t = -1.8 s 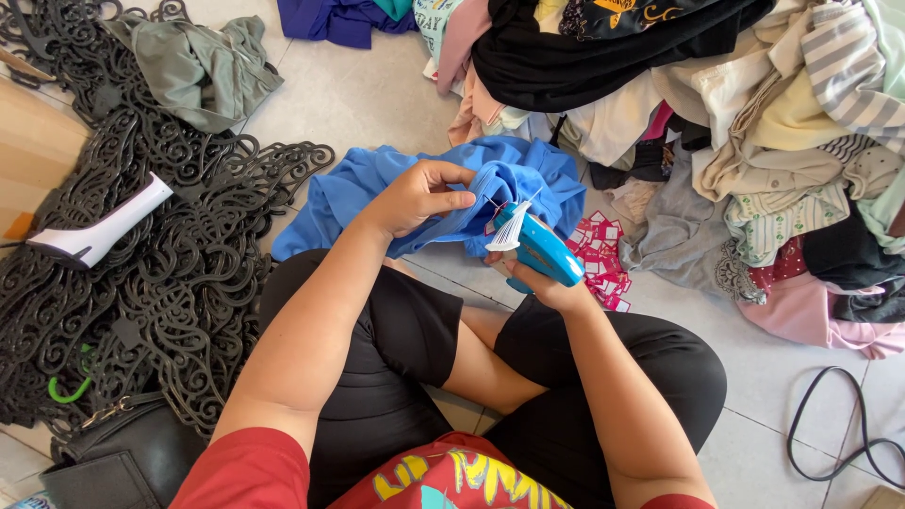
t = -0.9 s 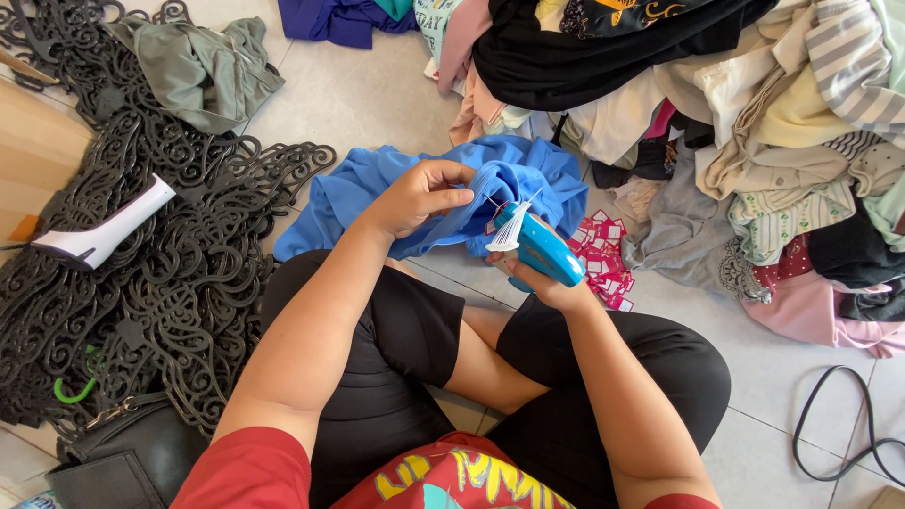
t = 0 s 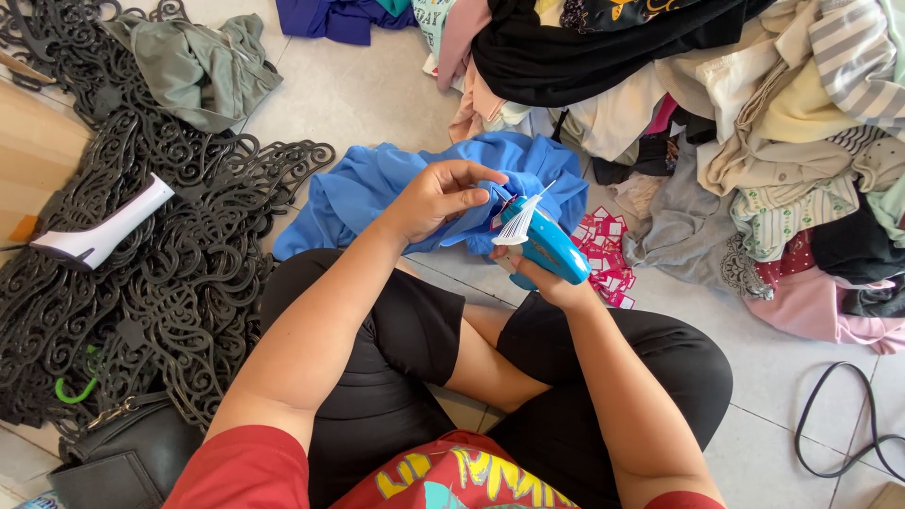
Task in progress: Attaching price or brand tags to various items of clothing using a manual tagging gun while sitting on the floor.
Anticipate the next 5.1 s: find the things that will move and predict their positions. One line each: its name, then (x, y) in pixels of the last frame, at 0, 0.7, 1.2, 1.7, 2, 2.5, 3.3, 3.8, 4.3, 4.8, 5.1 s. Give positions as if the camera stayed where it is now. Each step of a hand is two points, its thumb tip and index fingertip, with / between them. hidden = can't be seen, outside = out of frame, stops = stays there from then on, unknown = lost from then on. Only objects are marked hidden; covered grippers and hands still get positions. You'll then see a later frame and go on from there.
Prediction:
blue tagging gun: (547, 246) (544, 248) (544, 248) (544, 251) (543, 251) (542, 254) (542, 255) (543, 255) (543, 256) (537, 259) (537, 262)
left hand: (488, 196)/(500, 179) (487, 189)/(501, 175) (486, 192)/(503, 176) (490, 193)/(507, 179) (490, 193)/(507, 178) (486, 194)/(505, 182) (480, 190)/(501, 176) (482, 191)/(499, 177) (490, 192)/(498, 187) (487, 202)/(492, 195) (488, 208)/(489, 202)
right hand: (506, 258)/(498, 243) (499, 253)/(501, 230) (498, 252)/(502, 231) (498, 257)/(502, 235) (497, 254)/(500, 234) (497, 250)/(504, 232) (503, 252)/(508, 225) (499, 249)/(504, 230) (502, 251)/(505, 227) (497, 254)/(502, 231) (502, 260)/(507, 221)

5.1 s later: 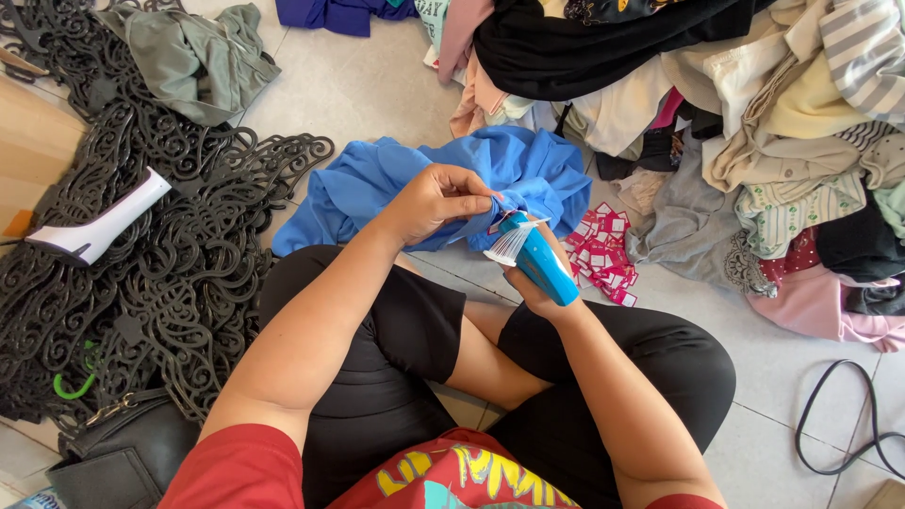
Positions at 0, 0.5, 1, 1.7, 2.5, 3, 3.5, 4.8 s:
blue tagging gun: (539, 260) (540, 258) (546, 251) (545, 249) (535, 240) (534, 222) (534, 229) (543, 215)
pink and white price tag: (495, 225) (500, 224) (499, 219) (494, 219) (485, 213) (482, 204) (486, 210) (501, 177)
left hand: (489, 205)/(491, 198) (498, 214)/(498, 207) (501, 210)/(505, 196) (500, 208)/(507, 201) (493, 197)/(500, 187) (491, 187)/(489, 184) (490, 197)/(489, 197) (506, 198)/(500, 172)
right hand: (503, 258)/(509, 218) (498, 255)/(500, 229) (504, 261)/(491, 261) (509, 271)/(490, 272) (504, 265)/(485, 249) (502, 236)/(509, 208) (498, 242)/(516, 209) (515, 226)/(514, 220)

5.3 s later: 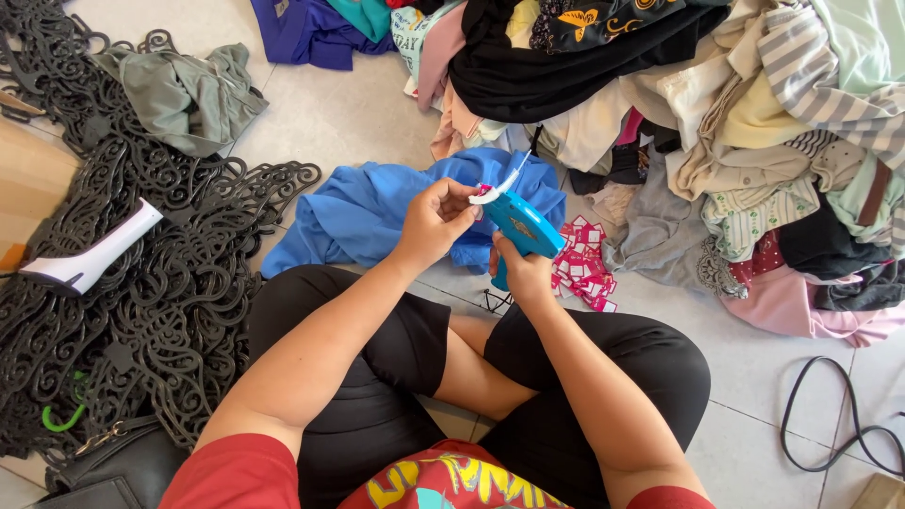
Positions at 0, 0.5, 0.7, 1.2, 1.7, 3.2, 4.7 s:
blue tagging gun: (522, 226) (520, 224) (520, 223) (511, 222) (509, 224) (549, 208) (468, 172)
pink and white price tag: (482, 191) (476, 192) (476, 192) (463, 191) (457, 181) hidden (399, 178)
left hand: (480, 210)/(477, 195) (484, 202)/(475, 194) (481, 201)/(474, 196) (476, 194)/(466, 184) (460, 184)/(455, 182) (428, 183)/(429, 149) (476, 186)/(466, 176)
right hand: (498, 233)/(495, 259) (498, 234)/(494, 251) (499, 233)/(496, 247) (480, 237)/(500, 210) (480, 240)/(491, 216) (526, 221)/(516, 210) (569, 236)/(585, 209)

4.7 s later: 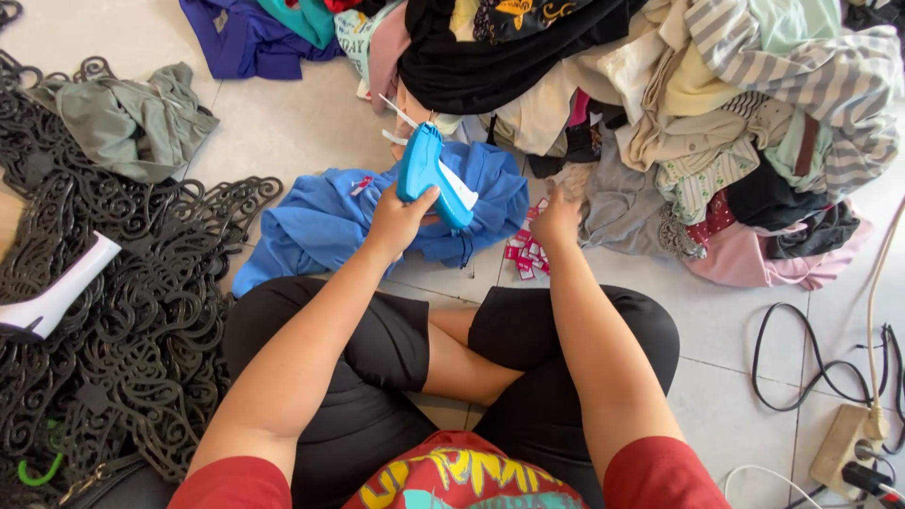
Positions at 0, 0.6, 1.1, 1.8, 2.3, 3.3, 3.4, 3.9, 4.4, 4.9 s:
blue tagging gun: (428, 173) (440, 185) (435, 181) (437, 180) (449, 182) (473, 195) (483, 189) (510, 184) (519, 195) (505, 195)
pink and white price tag: (361, 185) (361, 185) (361, 185) (361, 185) (361, 185) (361, 185) (361, 185) (384, 179) (412, 171) (424, 186)
left hand: (439, 186)/(427, 177) (442, 205)/(434, 187) (440, 202)/(430, 182) (442, 202)/(433, 180) (460, 213)/(450, 183) (449, 178)/(430, 155) (418, 151)/(413, 138) (385, 194)/(372, 196) (423, 188)/(411, 137) (441, 202)/(436, 158)
right hand: (537, 224)/(550, 195) (563, 213)/(565, 212) (613, 172)/(626, 179) (544, 221)/(550, 211) (444, 243)/(467, 173) (466, 229)/(467, 190) (467, 216)/(477, 188) (486, 201)/(490, 187) (475, 202)/(482, 187) (463, 225)/(472, 203)

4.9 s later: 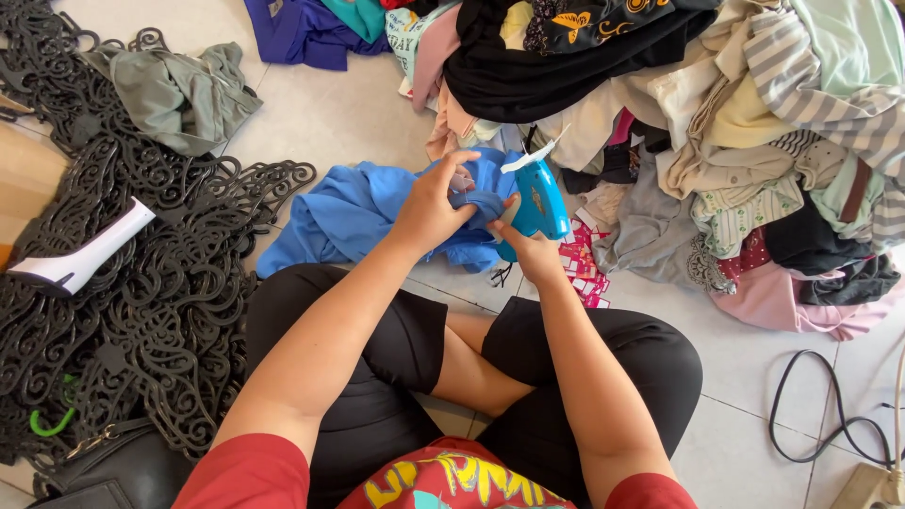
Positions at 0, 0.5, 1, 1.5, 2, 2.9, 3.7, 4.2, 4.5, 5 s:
blue tagging gun: (537, 202) (577, 201) (585, 202) (589, 203) (590, 202) (546, 208) (526, 219) (534, 217) (544, 210) (553, 209)
pink and white price tag: (462, 182) (480, 225) (476, 217) (477, 214) (484, 208) (491, 209) (497, 202) (503, 207) (511, 201) (518, 202)
left hand: (477, 201)/(478, 157) (487, 249)/(485, 226) (481, 227)/(475, 192) (481, 222)/(472, 216) (481, 207)/(473, 189) (485, 200)/(480, 188) (488, 202)/(489, 196) (491, 199)/(487, 202) (493, 199)/(490, 203) (496, 213)/(505, 218)
right hand: (492, 227)/(503, 206) (534, 204)/(538, 191) (537, 186)/(573, 219) (543, 188)/(564, 201) (549, 190)/(564, 196) (498, 214)/(517, 196) (494, 211)/(502, 207) (505, 205)/(507, 206) (514, 202)/(513, 203) (524, 199)/(522, 197)

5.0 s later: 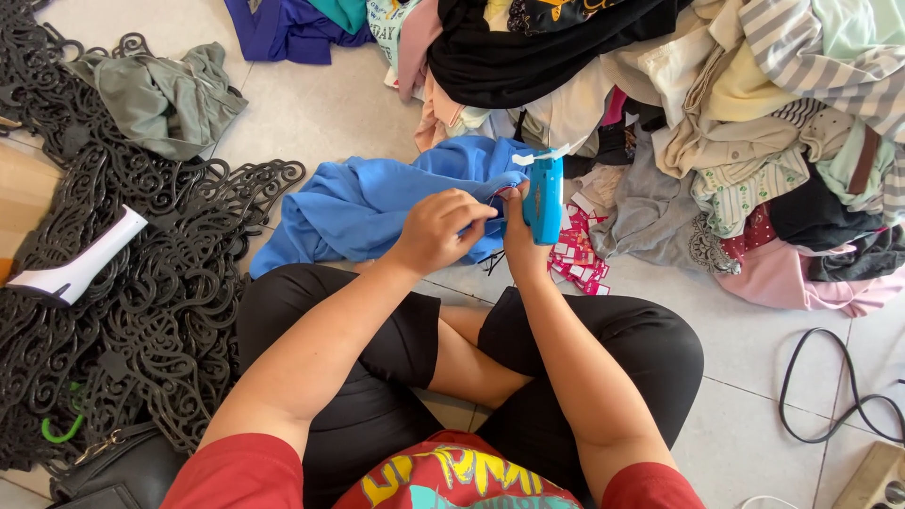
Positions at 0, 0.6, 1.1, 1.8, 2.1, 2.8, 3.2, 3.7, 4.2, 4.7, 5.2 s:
blue tagging gun: (544, 198) (542, 209) (542, 212) (510, 189) (554, 164) (617, 160) (695, 132) (684, 127) (639, 157) (587, 200) (567, 197)
light blue garment: (400, 205) (401, 204) (400, 203) (398, 214) (407, 216) (422, 209) (446, 197) (402, 193) (433, 204) (428, 218) (417, 181)
pink and white price tag: (506, 192) (492, 198) (482, 192) (467, 184) (456, 196) (432, 169) (435, 157) (439, 159) (477, 168) (454, 221) (394, 139)
left hand: (482, 205)/(491, 211) (489, 214)/(488, 211) (478, 192)/(476, 173) (461, 174)/(455, 171) (451, 183)/(448, 177) (399, 169)/(413, 140) (347, 140)/(355, 131) (276, 130)/(274, 114) (365, 173)/(359, 136) (439, 233)/(440, 216) (370, 150)/(365, 114)
right hand: (514, 190)/(511, 187) (507, 195)/(508, 191) (507, 195)/(508, 191) (494, 215)/(502, 194) (519, 199)/(522, 162) (563, 159)/(575, 147) (628, 154)/(648, 124) (622, 157)/(636, 123) (598, 168)/(601, 160) (575, 214)/(559, 199) (536, 209)/(537, 199)

